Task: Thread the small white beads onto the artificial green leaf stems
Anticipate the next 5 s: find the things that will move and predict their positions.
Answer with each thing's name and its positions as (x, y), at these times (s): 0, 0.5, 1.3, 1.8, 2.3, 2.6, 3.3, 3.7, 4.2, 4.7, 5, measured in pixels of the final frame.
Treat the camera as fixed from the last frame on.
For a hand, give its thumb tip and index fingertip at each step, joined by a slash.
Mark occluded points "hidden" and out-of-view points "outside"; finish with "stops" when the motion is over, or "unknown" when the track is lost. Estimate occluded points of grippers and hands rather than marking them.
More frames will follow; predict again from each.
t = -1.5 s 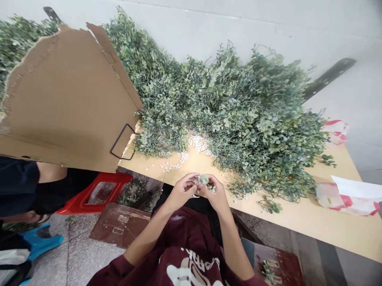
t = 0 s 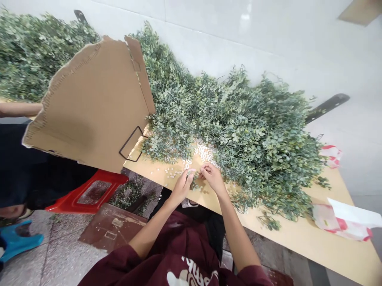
green artificial leaf sprig: (195, 179) (203, 186) (199, 189) (199, 189) (198, 189) (196, 189) (201, 189) (203, 186) stops
left hand: (192, 174)/(195, 172) (205, 178)/(203, 188) (204, 180)/(197, 190) (203, 180)/(197, 189) (202, 178)/(197, 188) (202, 178)/(196, 189) (203, 192)/(203, 192) (204, 190)/(207, 186) (207, 185)/(208, 186) (209, 186)/(208, 189) (209, 185)/(208, 189)
right hand: (200, 168)/(201, 170) (212, 179)/(210, 181) (206, 180)/(204, 183) (205, 179)/(204, 182) (204, 180)/(205, 180) (203, 181)/(203, 181) (190, 171)/(189, 169) (193, 167)/(192, 168) (211, 180)/(209, 181) (213, 185)/(212, 187) (213, 185)/(212, 186)

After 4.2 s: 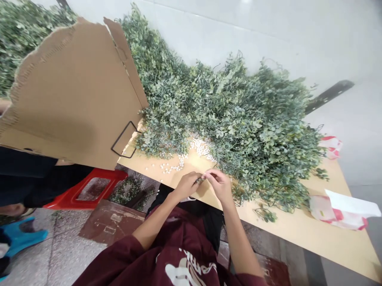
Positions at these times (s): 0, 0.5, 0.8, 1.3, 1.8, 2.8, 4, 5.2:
green artificial leaf sprig: (198, 180) (198, 180) (197, 179) (197, 180) (198, 181) (192, 176) (191, 172) (196, 175)
left hand: (202, 179)/(204, 180) (204, 180)/(204, 183) (204, 180)/(204, 183) (204, 181)/(204, 183) (205, 182)/(204, 187) (199, 176)/(199, 181) (196, 169)/(198, 171) (203, 177)/(198, 174)
right hand: (206, 174)/(204, 175) (208, 179)/(207, 181) (209, 179)/(208, 181) (208, 179)/(207, 181) (206, 179)/(206, 182) (201, 175)/(200, 179) (201, 169)/(197, 164) (206, 173)/(203, 172)

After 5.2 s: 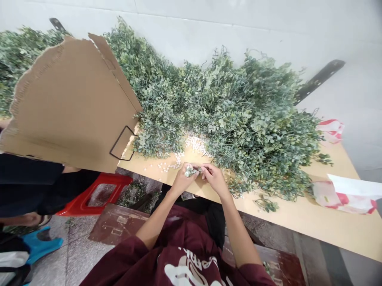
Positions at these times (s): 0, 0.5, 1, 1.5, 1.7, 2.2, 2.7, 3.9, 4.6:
green artificial leaf sprig: (192, 171) (190, 170) (192, 172) (190, 175) (189, 175) (190, 176) (189, 176) (191, 177) (193, 161)
left hand: (198, 173)/(194, 170) (196, 169)/(194, 167) (198, 171)/(199, 174) (196, 174)/(195, 180) (195, 175)/(191, 181) (197, 177)/(195, 183) (196, 178)/(193, 184) (194, 180)/(191, 183) (196, 163)/(198, 166)
right hand: (202, 168)/(199, 168) (204, 169)/(201, 165) (204, 169)/(202, 168) (200, 173)/(200, 172) (199, 174)/(198, 175) (198, 174)/(198, 178) (199, 173)/(198, 177) (198, 174)/(198, 177) (200, 159)/(199, 160)

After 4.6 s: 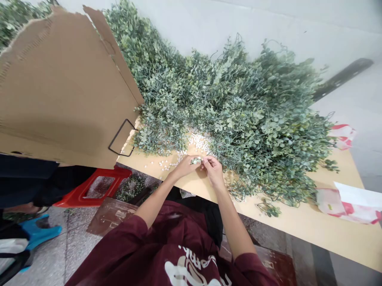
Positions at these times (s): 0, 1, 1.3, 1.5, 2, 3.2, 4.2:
green artificial leaf sprig: (196, 161) (196, 181) (193, 197) (196, 203) hidden hidden hidden
left hand: (199, 163)/(201, 167) (197, 185)/(201, 173) (189, 199)/(194, 182) (189, 204)/(199, 188) (191, 197)/(191, 185) (191, 211)/(196, 203) (194, 201)/(190, 175)
right hand: (204, 160)/(203, 161) (206, 173)/(203, 163) (213, 175)/(209, 165) (212, 175)/(207, 166) (214, 174)/(208, 171) (247, 120)/(249, 112) (212, 176)/(213, 181)

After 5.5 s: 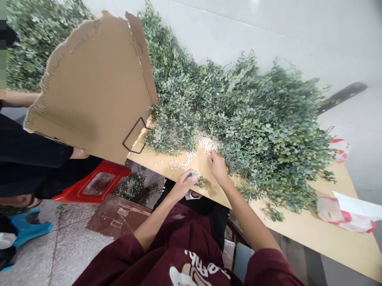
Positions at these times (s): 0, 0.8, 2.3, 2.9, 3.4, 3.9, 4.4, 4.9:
left hand: (197, 176)/(198, 178) (204, 173)/(206, 173) (206, 175)/(206, 182) (205, 173)/(205, 180) (203, 171)/(202, 179) (203, 171)/(202, 179) (202, 170)/(202, 178) (204, 174)/(203, 174)
right hand: (210, 157)/(207, 154) (211, 171)/(210, 169) (208, 171)/(208, 175) (206, 171)/(206, 175) (205, 168)/(204, 174) (204, 169)/(204, 173) (204, 171)/(203, 171) (204, 152)/(202, 151)

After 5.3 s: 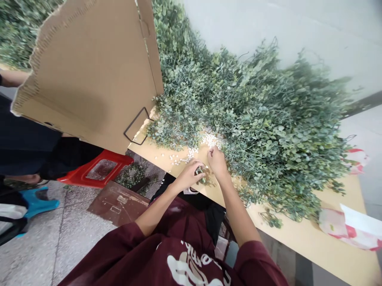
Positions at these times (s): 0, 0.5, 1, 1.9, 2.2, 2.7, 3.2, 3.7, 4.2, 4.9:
green artificial leaf sprig: (201, 173) (207, 172) (210, 175) (208, 176) stops
left hand: (204, 174)/(205, 169) (207, 175)/(211, 169) (211, 174)/(213, 169) (211, 174)/(211, 175) stops
right hand: (210, 152)/(209, 152) (212, 166)/(209, 164) (220, 171)/(217, 168) (217, 174)/(215, 174) (216, 173)/(214, 175) (216, 173)/(215, 174) (215, 173)/(213, 174) stops

